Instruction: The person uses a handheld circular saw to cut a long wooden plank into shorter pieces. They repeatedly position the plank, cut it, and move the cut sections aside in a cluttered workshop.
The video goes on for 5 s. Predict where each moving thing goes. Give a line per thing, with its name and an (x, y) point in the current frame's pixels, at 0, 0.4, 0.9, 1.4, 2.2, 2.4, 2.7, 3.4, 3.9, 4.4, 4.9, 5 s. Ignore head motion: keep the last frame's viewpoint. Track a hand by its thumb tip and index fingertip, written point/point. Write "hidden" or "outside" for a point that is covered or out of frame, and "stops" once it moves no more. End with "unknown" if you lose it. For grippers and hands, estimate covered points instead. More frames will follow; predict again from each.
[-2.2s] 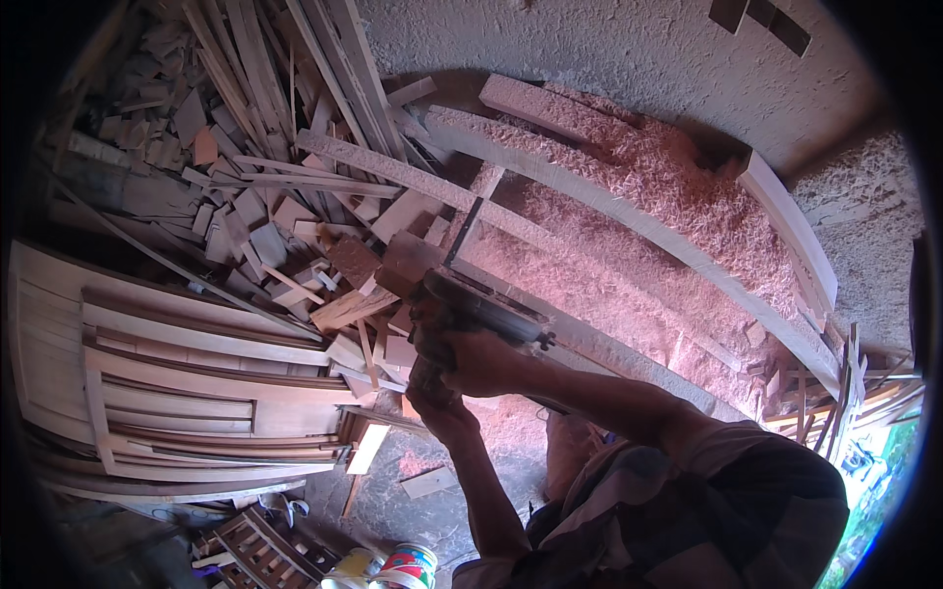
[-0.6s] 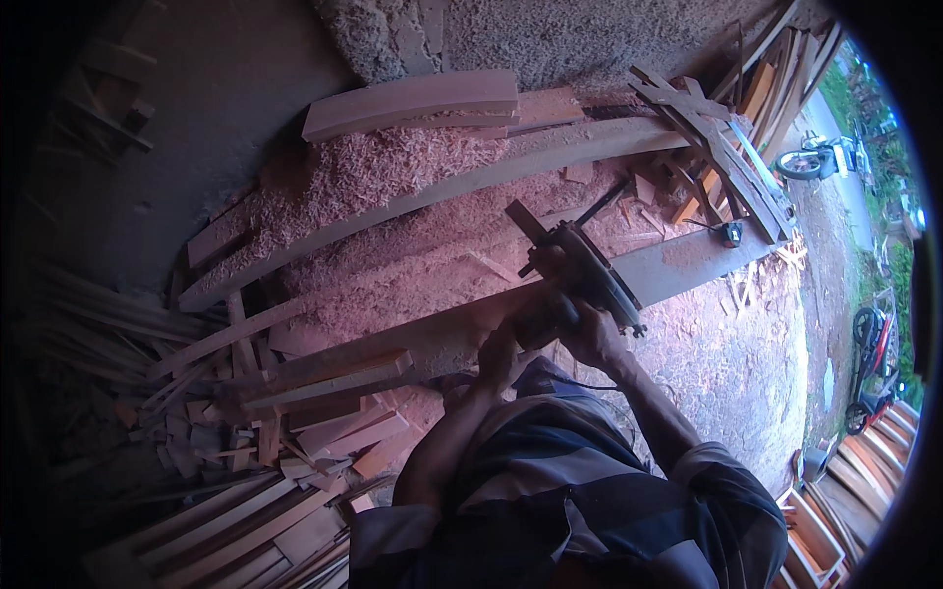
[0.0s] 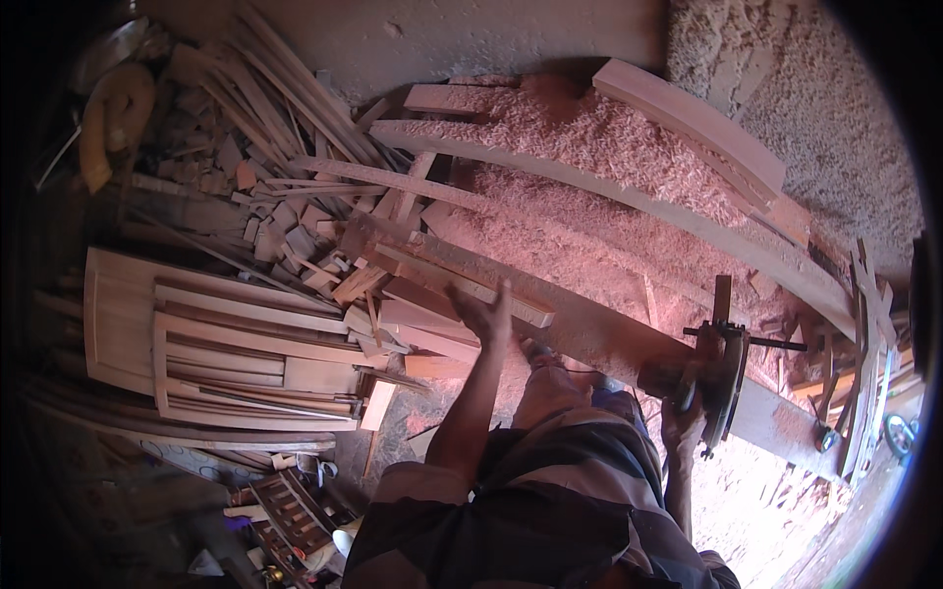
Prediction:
handheld circular saw: (710, 371) (711, 374) (713, 372) (712, 369) (711, 374) (712, 373) (711, 371) (710, 373) (586, 363) (554, 362) stops
short orange-brown wooden plank: (461, 284) (487, 296) (498, 299) (516, 299) (506, 293) (506, 293) (503, 295) (476, 282) (478, 290) (469, 281) stops
left hand: (510, 286)/(456, 282) (507, 299)/(497, 295) (517, 303)/(476, 311) (505, 335)/(496, 292) (509, 277)/(468, 285) (511, 280)/(466, 285) (504, 285)/(460, 290) (466, 271)/(430, 276) (487, 331)/(470, 274) (501, 322)/(499, 282) (504, 330)/(501, 288) (503, 330)/(501, 288)
right hand: (668, 401)/(691, 378) (664, 400)/(686, 379) (665, 399)/(690, 377) (666, 401)/(692, 380) (668, 398)/(692, 376) (669, 398)/(695, 376) (670, 399)/(695, 377) (690, 404)/(702, 385) (611, 425)/(606, 390) (568, 411)/(565, 378) stops

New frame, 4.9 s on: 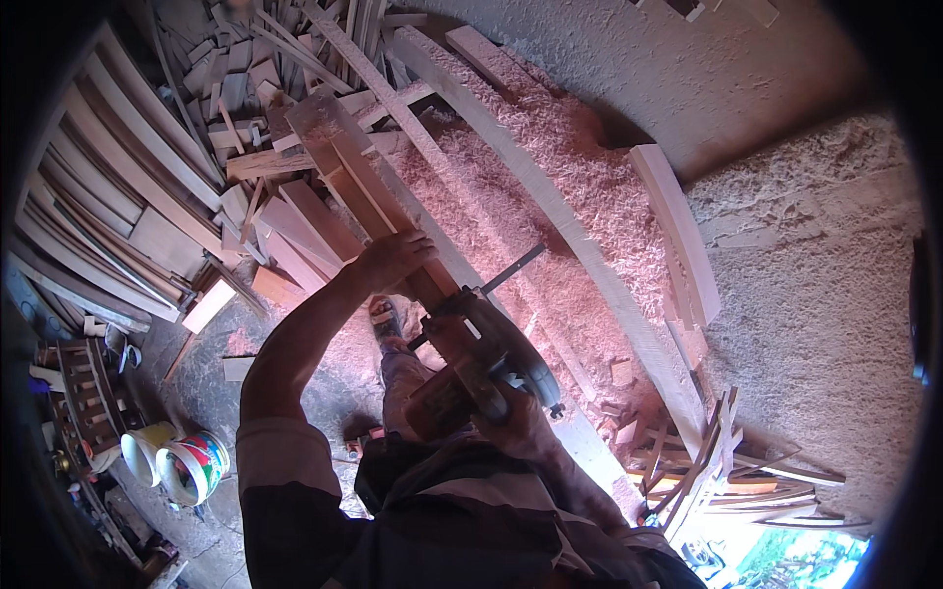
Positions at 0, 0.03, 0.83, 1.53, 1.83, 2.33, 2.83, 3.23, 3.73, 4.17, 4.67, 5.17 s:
handheld circular saw: (479, 358) (479, 358) (448, 314) (419, 275) (408, 259) (389, 234) (367, 205) (355, 186) (343, 167) (336, 153) (334, 148) (301, 107)
short orange-brown wooden plank: (390, 224) (391, 224) (386, 219) (384, 222) (386, 224) (383, 224) (373, 211) (339, 201) stops
left hand: (409, 292)/(435, 250) (409, 291)/(435, 250) (394, 238)/(416, 220) (365, 227)/(394, 191) (358, 219)/(387, 180) (346, 205)/(375, 164) (332, 184)/(359, 144) (288, 218)/(292, 225) (272, 205)/(302, 199) (268, 191)/(296, 183) (262, 187)/(286, 179) (234, 147)/(252, 141)
right hand: (475, 419)/(481, 383) (474, 418)/(480, 382) (448, 374)/(453, 340) (415, 336)/(420, 304) (401, 319)/(407, 290) (378, 288)/(388, 261) (353, 253)/(363, 227) (334, 230)/(349, 206) (316, 204)/(329, 186) (307, 184)/(319, 168) (299, 170)/(310, 152) (273, 131)/(281, 115)

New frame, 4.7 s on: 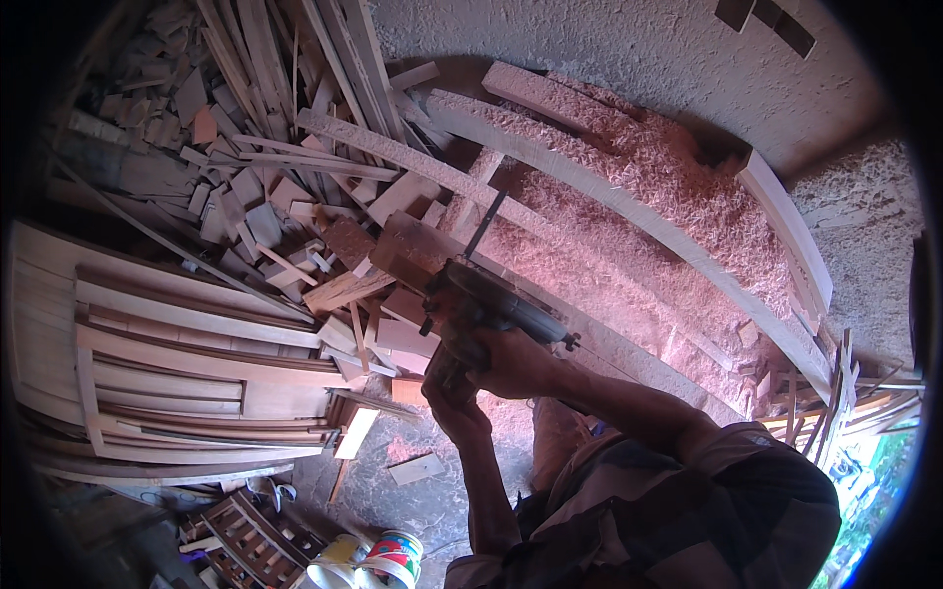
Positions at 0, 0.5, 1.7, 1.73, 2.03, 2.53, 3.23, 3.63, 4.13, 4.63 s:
handheld circular saw: (482, 314) (407, 275) (763, 438) (763, 440) (763, 442) (760, 444) (762, 438) (762, 440) stops
short orange-brown wooden plank: (439, 289) (439, 289) (439, 289) (439, 289) (439, 289) (472, 316) (502, 417) (422, 390) (459, 354) (459, 354)
left hand: (421, 383)/(436, 356) (356, 352)/(366, 327) (705, 448)/(721, 418) (708, 450)/(723, 420) (713, 450)/(724, 424) (582, 334)/(518, 342) (553, 450)/(538, 426) (445, 394)/(424, 391) (561, 331)/(550, 317) (788, 304)/(794, 288)
right hand: (475, 372)/(467, 340) (405, 331)/(396, 303) (746, 456)/(754, 444) (747, 457)/(755, 447) (748, 460)/(759, 446) (733, 456)/(747, 442) (736, 452)/(750, 440) (740, 450)/(752, 440) (734, 453)/(746, 447) (726, 455)/(741, 442)

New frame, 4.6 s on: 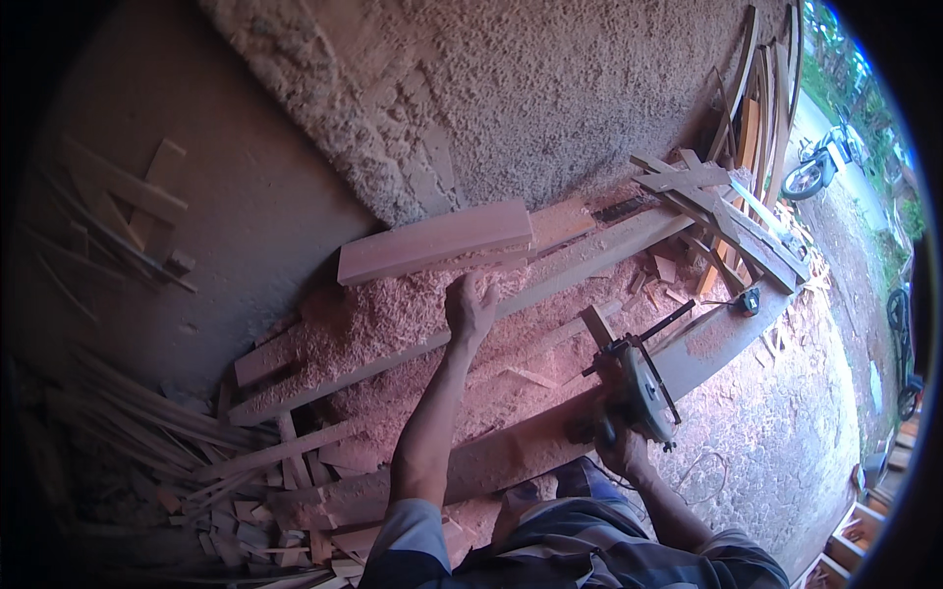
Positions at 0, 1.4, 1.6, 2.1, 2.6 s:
short pale pink wooden plank: (436, 240) (404, 412) (405, 477) (402, 486) (397, 498)
left hand: (490, 288)/(478, 271) (401, 444)/(402, 436) (400, 502)/(408, 496) (448, 473)/(404, 501) (433, 485)/(410, 495)
right hand: (599, 439)/(608, 410) (596, 444)/(598, 416) (598, 441)/(605, 413) (604, 436)/(612, 400) (609, 428)/(620, 393)

